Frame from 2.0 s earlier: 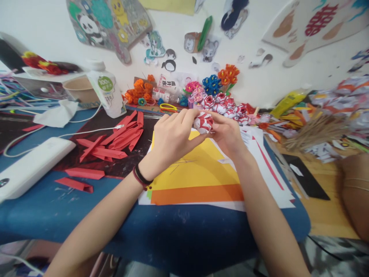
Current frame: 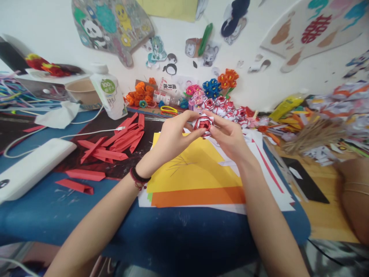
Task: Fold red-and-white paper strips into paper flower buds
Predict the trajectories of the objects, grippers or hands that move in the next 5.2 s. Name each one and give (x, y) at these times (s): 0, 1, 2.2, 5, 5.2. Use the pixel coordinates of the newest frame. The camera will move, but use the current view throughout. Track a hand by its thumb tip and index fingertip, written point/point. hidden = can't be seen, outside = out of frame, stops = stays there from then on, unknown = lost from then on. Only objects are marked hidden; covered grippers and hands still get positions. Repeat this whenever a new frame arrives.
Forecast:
red-and-white paper flower bud: (203, 125) (201, 133) (205, 134) (193, 129) (186, 117)
left hand: (204, 131)/(201, 119) (195, 131)/(194, 134) (193, 138)/(193, 139) (197, 133)/(195, 121) (195, 122)/(189, 111)
right hand: (209, 128)/(203, 111) (196, 141)/(192, 120) (195, 140)/(189, 121) unknown

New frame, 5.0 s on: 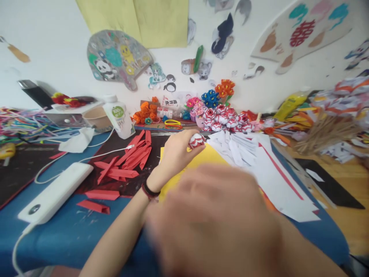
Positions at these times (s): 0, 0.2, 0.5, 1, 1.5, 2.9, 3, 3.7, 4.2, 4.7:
red-and-white paper flower bud: (197, 142) (188, 131) (199, 141) (201, 140) (201, 144) (203, 145) stops
left hand: (201, 145)/(198, 133) (197, 136)/(191, 125) (203, 140)/(201, 133) (198, 137)/(196, 138) (196, 144)/(194, 147) (197, 145)/(195, 148) (196, 145)/(195, 148) (199, 145)/(197, 149) (200, 149)/(198, 152) (196, 149)/(199, 155)

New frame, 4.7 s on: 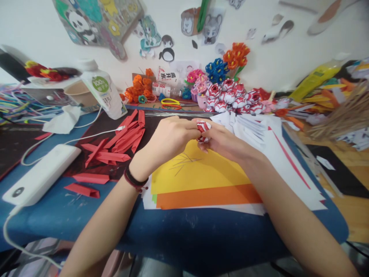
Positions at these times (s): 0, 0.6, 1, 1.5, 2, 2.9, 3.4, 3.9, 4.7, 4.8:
red-and-white paper flower bud: (203, 129) (204, 131) (204, 129) (203, 130) (206, 124) (203, 124) (203, 127) (204, 127) (179, 106) (171, 99)
left hand: (193, 132)/(197, 139) (198, 136)/(198, 142) (197, 136)/(195, 139) (196, 134)/(193, 139) (204, 134)/(205, 104) (206, 131)/(204, 100) (204, 134)/(204, 103) (204, 136)/(206, 102) (188, 116)/(169, 91) (181, 105)/(162, 88)
right hand: (197, 129)/(193, 125) (197, 134)/(190, 125) (197, 131)/(198, 133) (200, 125)/(196, 131) (210, 114)/(198, 113) (215, 115)/(201, 116) (208, 116)/(201, 118) (207, 116)/(201, 119) (218, 119)/(216, 115) (216, 122)/(214, 117)

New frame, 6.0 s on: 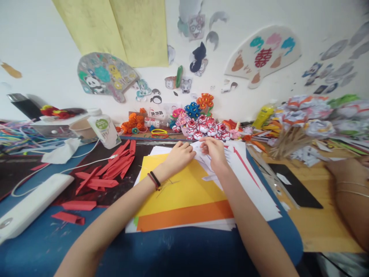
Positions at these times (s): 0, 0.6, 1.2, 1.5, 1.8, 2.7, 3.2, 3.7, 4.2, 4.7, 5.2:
folded white paper strip: (196, 148) (173, 162) (169, 178) (168, 174) (170, 179) (172, 157) (169, 154) (170, 152) (170, 156) stops
left hand: (193, 156)/(191, 158) (169, 155)/(175, 154) (169, 155)/(178, 156) (159, 153)/(167, 151) (165, 153)/(166, 155) (170, 155)/(166, 162) (167, 152)/(166, 158) (168, 155)/(165, 163) (168, 152)/(170, 157) (174, 152)/(169, 157) (173, 152)/(167, 160)
right hand: (205, 143)/(200, 141) (175, 156)/(176, 166) (174, 159)/(174, 162) (168, 171)/(173, 175) (166, 176)/(174, 179) (174, 161)/(176, 167) (174, 164)/(175, 170) (174, 163)/(175, 168) (172, 166)/(174, 170) (169, 167)/(170, 173) (171, 167)/(175, 173)

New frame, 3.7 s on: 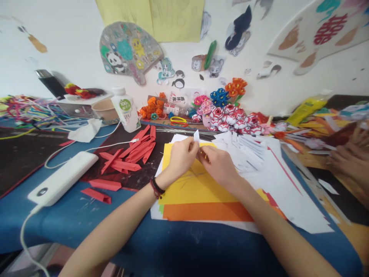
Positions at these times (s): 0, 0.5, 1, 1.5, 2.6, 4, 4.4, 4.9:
folded white paper strip: (197, 142) (196, 145) (199, 150) (199, 147) (202, 144) (195, 141) stops
left hand: (195, 144)/(192, 152) (196, 141)/(197, 147) (206, 141)/(197, 146) (203, 142)/(196, 149) (198, 143)/(198, 145) (188, 136)/(190, 142) (192, 136)/(192, 141) (196, 146)/(197, 143)
right hand: (200, 154)/(201, 159) (197, 156)/(199, 161) (196, 157)/(197, 164) (197, 157)/(201, 165) (197, 148)/(202, 157) (206, 149)/(199, 144) (204, 149)/(199, 143) (204, 150)/(196, 144)

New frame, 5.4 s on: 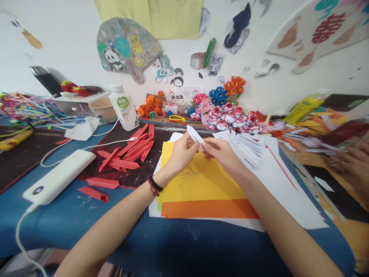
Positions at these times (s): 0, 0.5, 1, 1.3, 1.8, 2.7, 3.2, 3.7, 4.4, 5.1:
folded white paper strip: (196, 137) (195, 138) (195, 139) (194, 137) (199, 141) (199, 143) (201, 146) (199, 151) (202, 147) (209, 137)
folded red paper strip: (151, 132) (151, 132) (151, 132) (151, 132) (151, 132) (151, 132) hidden hidden (177, 123) (209, 128)
left hand: (198, 143)/(197, 142) (195, 141)/(196, 144) (195, 143)/(197, 147) (194, 140)/(193, 144) (198, 137)/(198, 142) (197, 146)/(197, 151) (156, 127)/(157, 128) (152, 127)/(149, 127) (171, 128)/(172, 130) (201, 139)/(202, 140)
right hand: (201, 142)/(198, 146) (199, 145)/(196, 146) (203, 148)/(200, 151) (202, 149)/(200, 154) (200, 151)/(200, 155) (198, 157)/(195, 156) (199, 146)/(196, 152) (195, 151)/(198, 158) (194, 144)/(195, 151) (204, 136)/(208, 147)

